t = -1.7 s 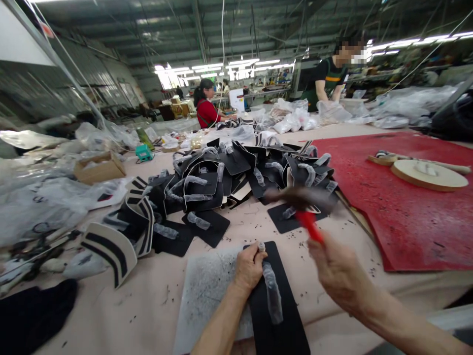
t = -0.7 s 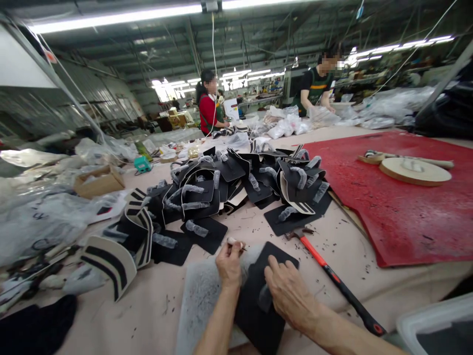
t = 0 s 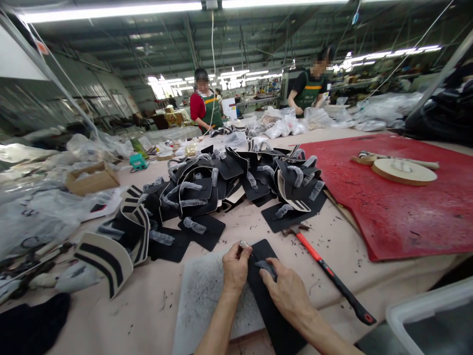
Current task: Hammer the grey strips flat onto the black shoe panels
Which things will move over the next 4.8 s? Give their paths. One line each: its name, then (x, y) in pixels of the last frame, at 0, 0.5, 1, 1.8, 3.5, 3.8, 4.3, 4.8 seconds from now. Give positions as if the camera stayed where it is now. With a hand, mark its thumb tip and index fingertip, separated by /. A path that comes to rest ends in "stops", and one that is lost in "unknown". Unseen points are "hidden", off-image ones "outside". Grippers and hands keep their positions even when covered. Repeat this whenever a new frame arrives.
red-handled claw hammer: (325, 267) (325, 267) (325, 267) (309, 245) (328, 270) stops
small metal punch tool: (244, 247) (249, 245) (252, 246) (255, 248) (225, 266) stops
black panel with grey strip: (273, 294) (272, 294) (272, 293) (272, 294) hidden outside hidden hidden
black panel with grey strip: (202, 229) (202, 229) (202, 229) (202, 229) (202, 229) (202, 229) (200, 227) (243, 239)
left hand: (249, 247)/(250, 248) (253, 246)/(253, 246) (254, 248)/(257, 248) (258, 254)/(262, 255) (230, 266)/(232, 274) (231, 270)/(233, 275) (231, 264)/(233, 269) (229, 263)/(231, 269)
right hand: (266, 268)/(268, 260) (260, 274)/(261, 269) (258, 274)/(261, 269) (306, 254)/(310, 266) unknown

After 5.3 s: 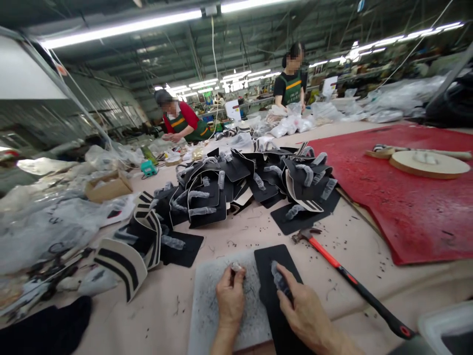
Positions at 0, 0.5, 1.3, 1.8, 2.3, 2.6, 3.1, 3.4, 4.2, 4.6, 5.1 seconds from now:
red-handled claw hammer: (345, 274) (345, 274) (345, 274) (339, 266) (325, 256) (370, 209) (332, 262) (344, 273) stops
small metal punch tool: (236, 268) (261, 248) (267, 251) (272, 254) (272, 253) (272, 253) (273, 255) (271, 255) (253, 245) (260, 248) (263, 248)
black panel with grey strip: (285, 294) (291, 306) (291, 301) (292, 301) (292, 301) (292, 301) (292, 301) (291, 302) (287, 298) stops
left hand: (243, 268)/(243, 270) (266, 249)/(267, 250) (270, 253)/(272, 251) (274, 259)/(279, 257) (274, 260)/(279, 261) (275, 260)/(279, 261) (275, 260)/(279, 261) (275, 258)/(278, 260) (258, 245)/(259, 246) (264, 249)/(265, 249) (267, 250)/(268, 250)
right hand: (284, 290)/(278, 265) (284, 291)/(279, 275) (281, 292)/(277, 280) (336, 270)/(337, 268) (322, 262)/(329, 272) (337, 241)/(337, 248) (328, 263)/(328, 262) (302, 298)/(274, 281) (286, 286)/(281, 267) (275, 291)/(278, 276) (276, 292)/(278, 274)

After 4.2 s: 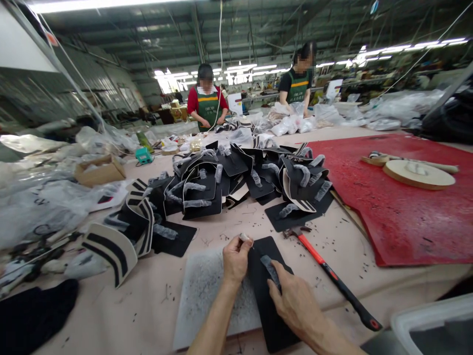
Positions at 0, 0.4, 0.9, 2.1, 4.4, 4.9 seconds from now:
red-handled claw hammer: (328, 270) (328, 270) (328, 270) (351, 200) hidden hidden
small metal punch tool: (245, 240) (252, 243) (255, 243) (261, 245) hidden outside
black panel with grey strip: (201, 203) (201, 203) (201, 203) (201, 203) (198, 231) (165, 245)
left hand: (251, 239)/(251, 240) (256, 244)/(256, 244) (258, 245)/(260, 245) (262, 251)/(267, 254) unknown
right hand: (274, 279)/(271, 262) (263, 284)/(267, 270) (264, 284)/(267, 268) (329, 225)/(324, 235) (176, 224)/(180, 222) unknown

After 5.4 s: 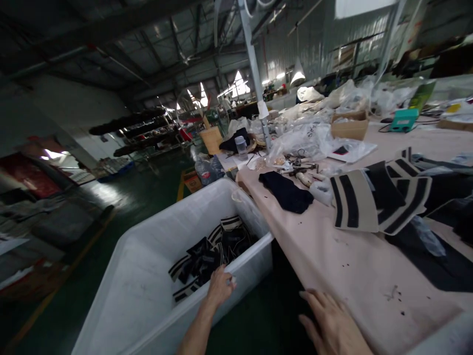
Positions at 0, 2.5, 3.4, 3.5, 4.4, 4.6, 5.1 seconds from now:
black panel with grey strip: (436, 251) outside hidden hidden hidden hidden hidden
right hand: (309, 315)/(303, 295) outside unknown

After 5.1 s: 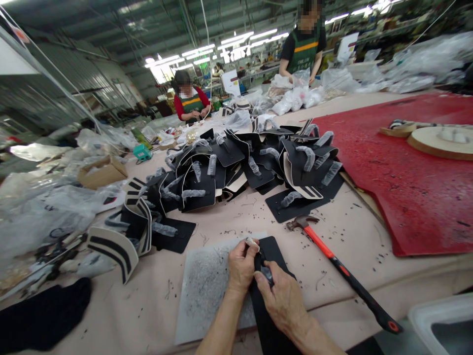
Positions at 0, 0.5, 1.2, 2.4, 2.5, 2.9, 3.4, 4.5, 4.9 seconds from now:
red-handled claw hammer: (338, 265) (330, 257) (311, 240) (337, 270) (337, 270) (337, 270) (337, 270) (337, 270) (328, 262)
small metal punch tool: (252, 244) (258, 248) (258, 247) (238, 239) (228, 235) (208, 239) (239, 244) (254, 237) (259, 240)
black panel with grey strip: (275, 294) (277, 297) (277, 297) (268, 293) (248, 291) (263, 287) (276, 290) (277, 285) (277, 285)
left hand: (255, 245)/(258, 243) (261, 251)/(266, 249) (261, 252)/(266, 253) (239, 235)/(243, 239) (231, 231)/(234, 235) (212, 239)/(215, 239) (245, 244)/(247, 247) (259, 240)/(262, 240) (261, 244)/(265, 247)
right hand: (259, 272)/(261, 266) (329, 259)/(331, 259) (307, 249)/(313, 257) (278, 292)/(269, 285) (276, 292)/(270, 287) (264, 270)/(268, 259) (261, 265)/(266, 256) (297, 258)/(296, 249) (318, 254)/(321, 266)

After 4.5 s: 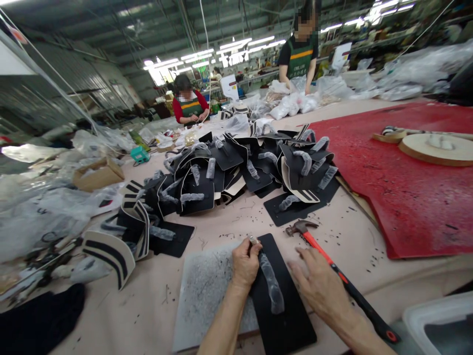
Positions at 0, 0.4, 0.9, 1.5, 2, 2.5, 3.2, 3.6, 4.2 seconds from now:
red-handled claw hammer: (339, 273) (325, 266) (332, 206) (321, 258) (327, 267) stops
small metal punch tool: (253, 241) (258, 244) (257, 242) (258, 245) (231, 243) (229, 249) (226, 258) (227, 258) (241, 247)
black panel with grey strip: (276, 290) (276, 290) (276, 290) (276, 290) (270, 291) (97, 307) hidden hidden hidden
black panel with grey strip: (290, 206) (290, 206) (290, 206) (290, 206) (290, 206) (290, 206) (280, 212) (290, 283) (275, 300)
left hand: (257, 244)/(260, 244) (260, 248)/(263, 251) (259, 248)/(263, 251) (259, 248)/(263, 252) (234, 239)/(237, 242) unknown
right hand: (295, 262)/(294, 253) (316, 257)/(318, 270) (316, 235)/(315, 243) (316, 260)/(315, 258) (284, 290)/(263, 280) (189, 267)/(183, 262) (287, 206)/(289, 207) (270, 247)/(267, 233) (266, 280)/(262, 272)

